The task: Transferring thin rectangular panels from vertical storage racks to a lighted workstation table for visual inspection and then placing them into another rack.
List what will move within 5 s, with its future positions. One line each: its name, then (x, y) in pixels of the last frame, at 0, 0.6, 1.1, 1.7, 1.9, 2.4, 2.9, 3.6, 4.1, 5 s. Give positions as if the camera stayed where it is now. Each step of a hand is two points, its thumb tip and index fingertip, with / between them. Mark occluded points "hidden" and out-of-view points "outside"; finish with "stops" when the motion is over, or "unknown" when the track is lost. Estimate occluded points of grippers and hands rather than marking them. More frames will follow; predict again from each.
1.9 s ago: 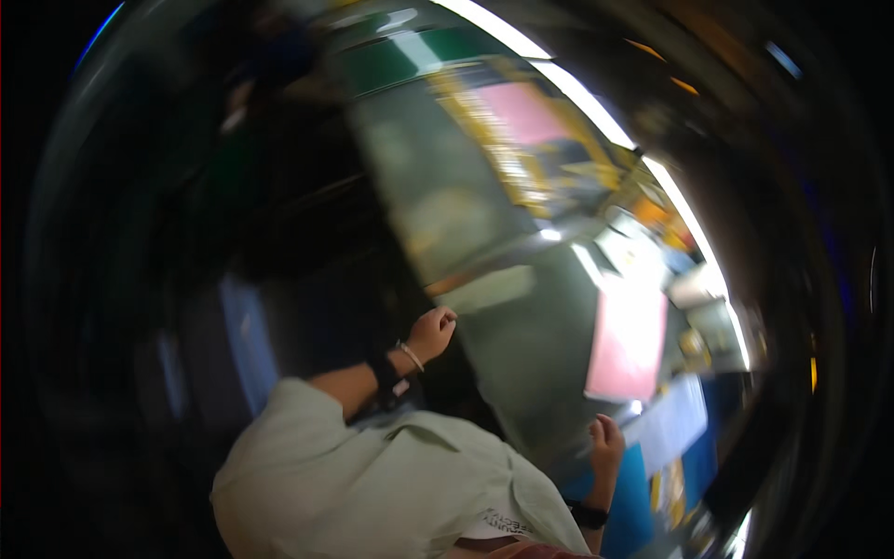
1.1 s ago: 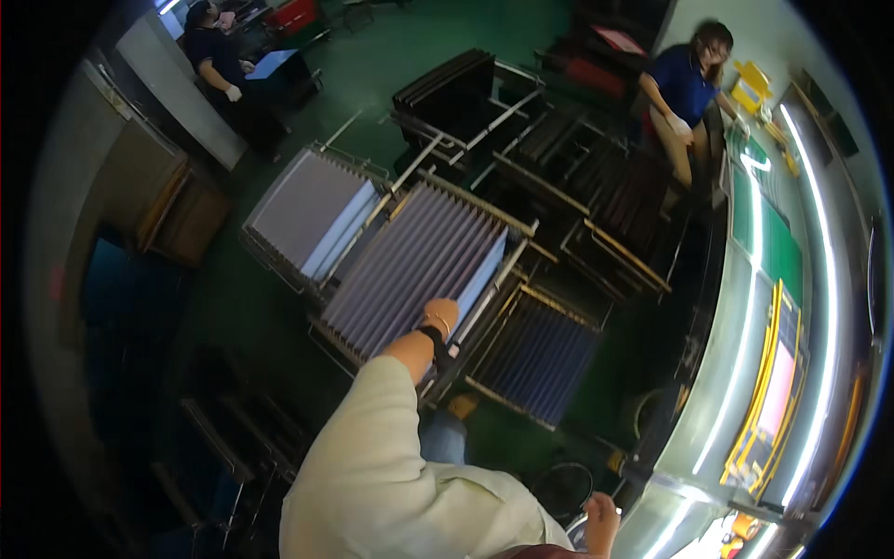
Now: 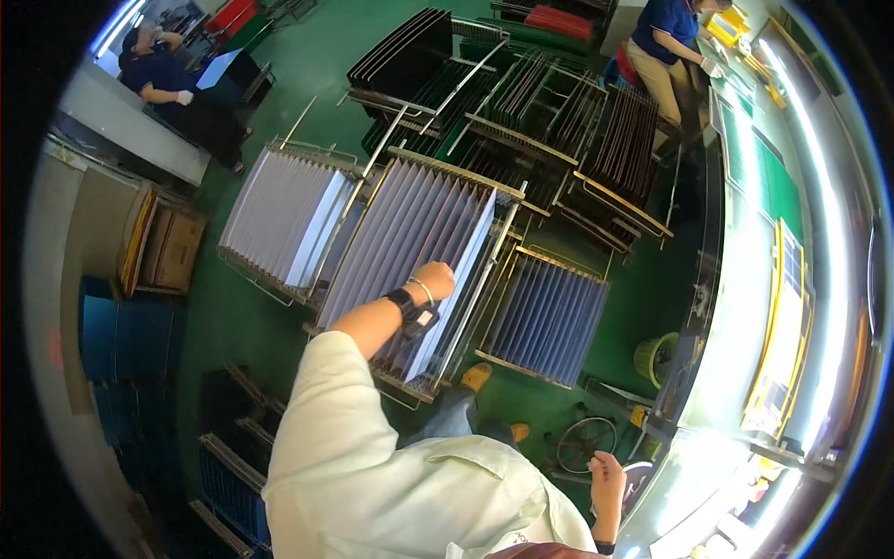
pale blue copper-edged panel: (447, 284) (449, 285) (450, 283) (460, 267) (542, 261) (693, 370) (708, 476) (692, 492) stops
pale blue copper-edged panel: hidden hidden hidden hidden hidden hidden hidden (840, 395) (839, 406) (791, 426)
pale panel with striped pattern: hidden hidden hidden hidden hidden hidden hidden hidden (845, 384) (756, 381)
clear film with black pattern: hidden hidden hidden hidden hidden hidden hidden hidden (837, 404) (786, 424)
left hand: (450, 284)/(443, 287) (450, 288)/(440, 289) (449, 286)/(438, 287) (452, 255)/(423, 258) (481, 270)/(435, 277) (642, 355)/(636, 345) (714, 444)/(700, 441) (676, 448)/(688, 436) (719, 360)/(720, 347) (781, 372)/(774, 371)
right hand: (595, 462)/(599, 454) (590, 449)/(591, 442) (593, 446)/(593, 440) (570, 404)/(570, 396) (548, 334)/(541, 318) (687, 445)/(681, 419) (690, 524)/(683, 515) (766, 467)/(761, 459) (818, 416)/(819, 408) (742, 496)/(743, 485)

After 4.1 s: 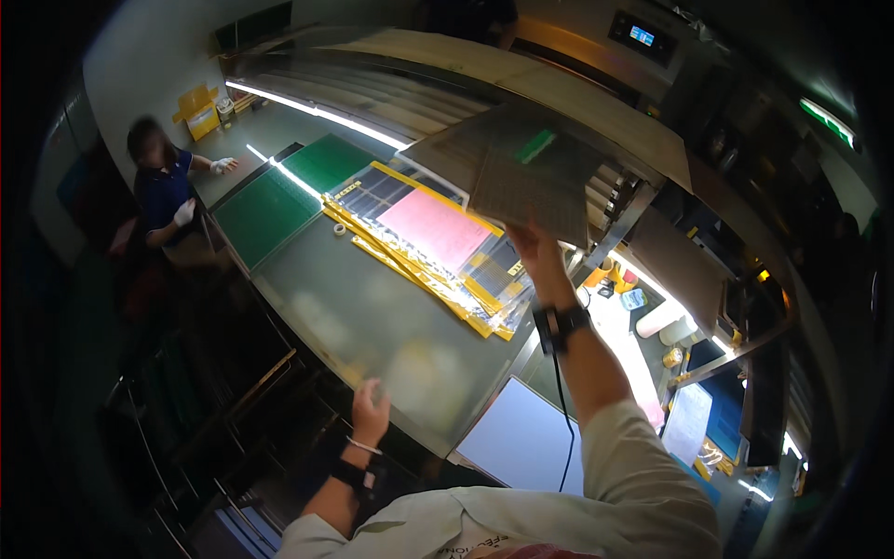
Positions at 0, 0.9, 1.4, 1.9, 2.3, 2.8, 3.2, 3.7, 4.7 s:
pale blue copper-edged panel: (534, 179) (518, 289) (390, 376) (372, 319) (390, 300) (405, 296) (415, 295) (432, 336) (368, 367)
pale panel with striped pattern: (510, 161) (438, 337) (369, 428) (340, 390) (342, 386) (368, 355) (374, 353) (366, 369) (446, 341)
clear film with black pattern: (534, 179) (519, 289) (391, 374) (373, 318) (390, 300) (404, 298) (413, 297) (431, 337) (367, 368)
left hand: (388, 393)/(380, 382) (426, 314)/(431, 313) (328, 417)/(328, 423) (322, 418)/(323, 420) (324, 413)/(324, 417) (351, 386)/(343, 387) (359, 387)/(359, 394) (353, 392)/(340, 397) (369, 411)/(380, 405)
right hand: (533, 224)/(525, 217) (583, 383)/(575, 367) (508, 385)/(497, 382) (446, 389)/(440, 387) (445, 388)/(439, 385) (462, 378)/(456, 374) (496, 361)/(487, 357) (534, 405)/(522, 391) (402, 475)/(397, 450)

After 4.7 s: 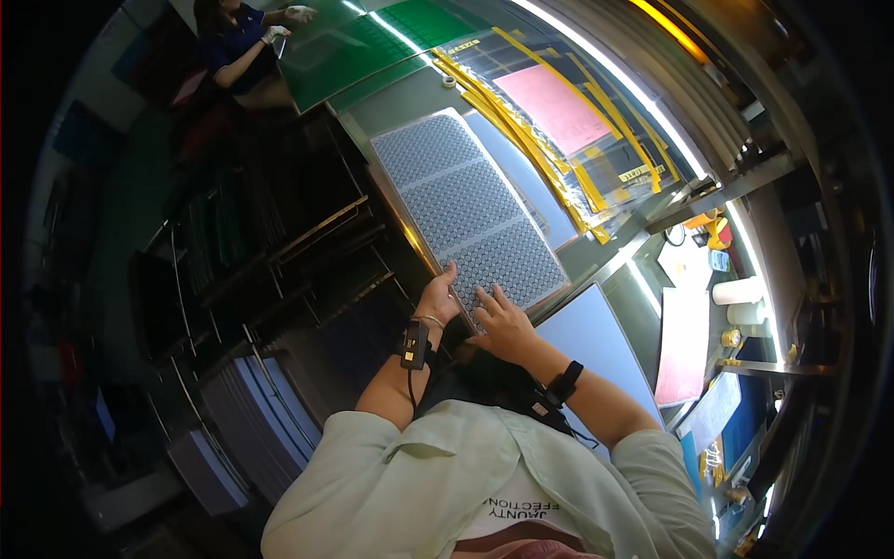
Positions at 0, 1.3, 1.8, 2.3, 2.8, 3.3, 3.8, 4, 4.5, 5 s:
clear film with black pattern: (468, 212) (614, 230) (601, 359) (599, 394) (601, 391) (602, 389) (599, 391) stops
left hand: (453, 261)/(465, 258) (424, 226)/(429, 243) (516, 240)/(526, 270) (551, 276)/(546, 278) (558, 273)/(555, 274) (568, 277)/(559, 281) (561, 277)/(554, 281) (560, 276)/(554, 280) (576, 292)/(568, 280) (569, 287)/(586, 279)
right hand: (472, 341)/(477, 311) (692, 351)/(708, 326) (614, 451)/(624, 442) (598, 483)/(594, 486) (599, 477)/(597, 483) (599, 478)/(595, 484) (602, 479)/(598, 483) (602, 478)/(598, 483) (598, 482)/(595, 489) (595, 484)/(592, 491)

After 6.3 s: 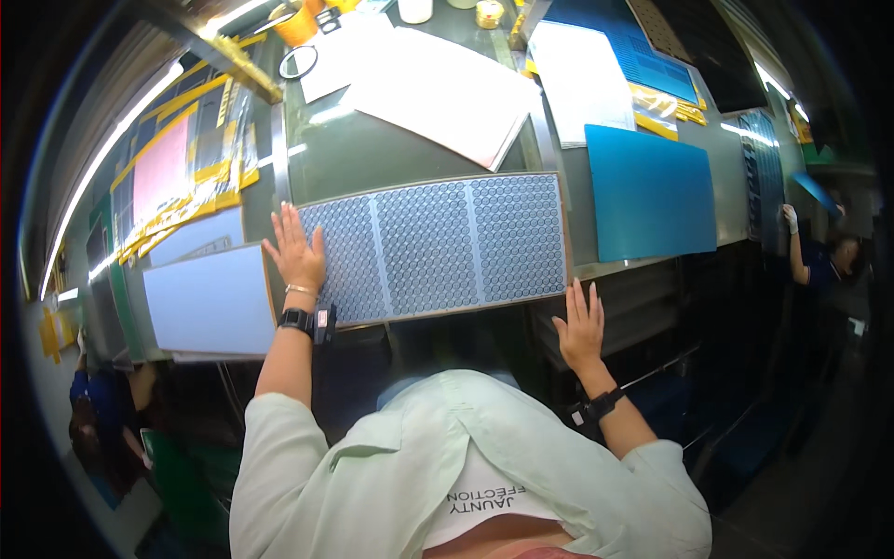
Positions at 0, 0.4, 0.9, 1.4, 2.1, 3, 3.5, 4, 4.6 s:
pale blue copper-edged panel: (430, 247) (439, 247) (449, 269) (349, 238) (394, 257) (359, 290) stops
pale blue copper-edged panel: (210, 302) (210, 302) (210, 302) (210, 302) (210, 302) (208, 304) (155, 316) (190, 312) (197, 312)
clear film with black pattern: (430, 247) (438, 248) (448, 270) (349, 238) hidden hidden hidden hidden hidden
clear film with faint pattern: hidden hidden hidden hidden hidden hidden (154, 317) (187, 317) (191, 321)
left hand: (319, 228)/(291, 206) (325, 315)/(301, 333) (316, 323)/(330, 327) (187, 336)/(213, 321) (276, 301)/(290, 294) (283, 332)/(298, 332) (221, 347)/(237, 343) (221, 344)/(220, 330) (224, 348)/(227, 330)
right hand: (557, 317)/(573, 288) (568, 286)/(561, 290) (584, 283)/(571, 270) (608, 265)/(602, 231) (581, 185)/(549, 182) (266, 225)/(273, 210) (176, 235)/(178, 238) (278, 366)/(245, 367) (279, 352)/(264, 352)

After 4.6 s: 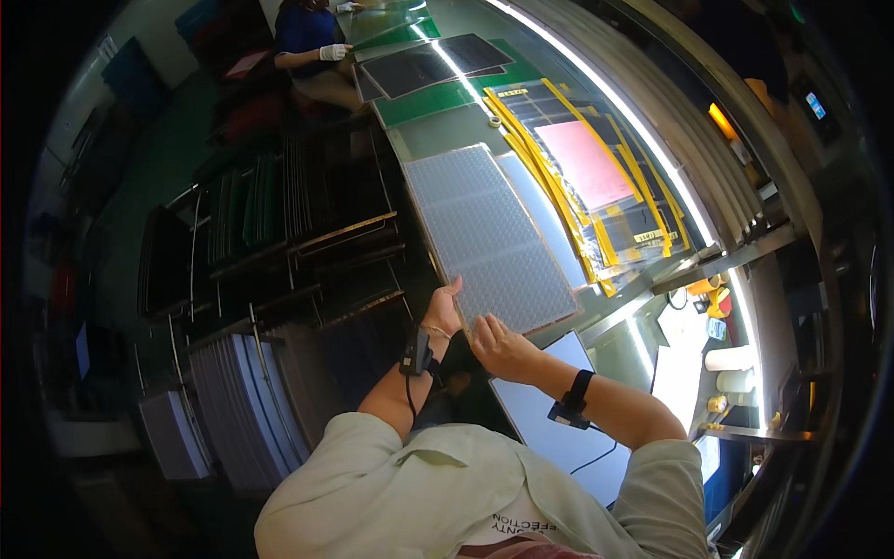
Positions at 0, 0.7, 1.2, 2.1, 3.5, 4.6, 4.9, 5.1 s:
pale blue copper-edged panel: (489, 238) (479, 236) (494, 248) (408, 251) (282, 411) (264, 396) (263, 402) (259, 378)
clear film with faint pattern: (489, 238) (517, 166) (503, 193) (598, 209) (658, 375) (616, 394) (626, 423) (620, 451)
left hand: (460, 274)/(475, 274) (455, 277)/(455, 282) (467, 271)/(474, 274) (350, 254)/(357, 262) (253, 398)/(265, 412) (233, 404)/(244, 410) (230, 375)/(223, 381) (354, 373)/(373, 385)
right hand: (487, 352)/(482, 335) (588, 180)/(582, 182) (552, 229)/(547, 224) (777, 230)/(761, 207) (784, 360)/(787, 343) (830, 394)/(818, 405) unknown

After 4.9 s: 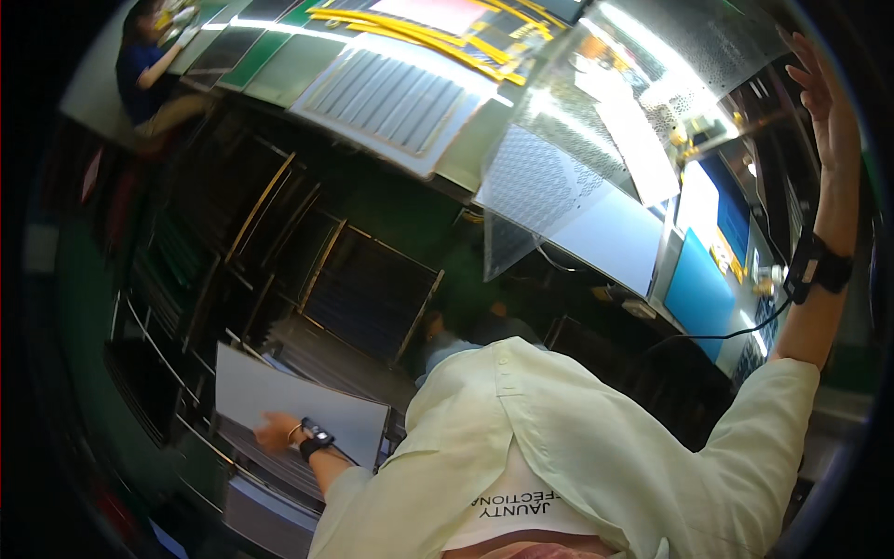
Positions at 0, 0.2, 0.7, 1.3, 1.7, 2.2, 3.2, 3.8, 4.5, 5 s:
pale blue copper-edged panel: (573, 210) (573, 210) (573, 210) (573, 210) (573, 210) (573, 210) (570, 222) (572, 234) (571, 228) (637, 2)
pale blue copper-edged panel: (300, 405) (266, 385) stops
clear film with faint pattern: (615, 140) (630, 174) (584, 221) (578, 223) (576, 222) (575, 221) (575, 220) (576, 232) (574, 227) (640, 0)
left hand: (259, 413)/(258, 425) (352, 297)/(376, 299) (467, 205)/(464, 210) (450, 204)/(445, 200) (448, 204)/(443, 200) (457, 206)/(449, 207) (486, 198)/(488, 174) (511, 151)/(497, 123) (442, 208)/(439, 219) outside

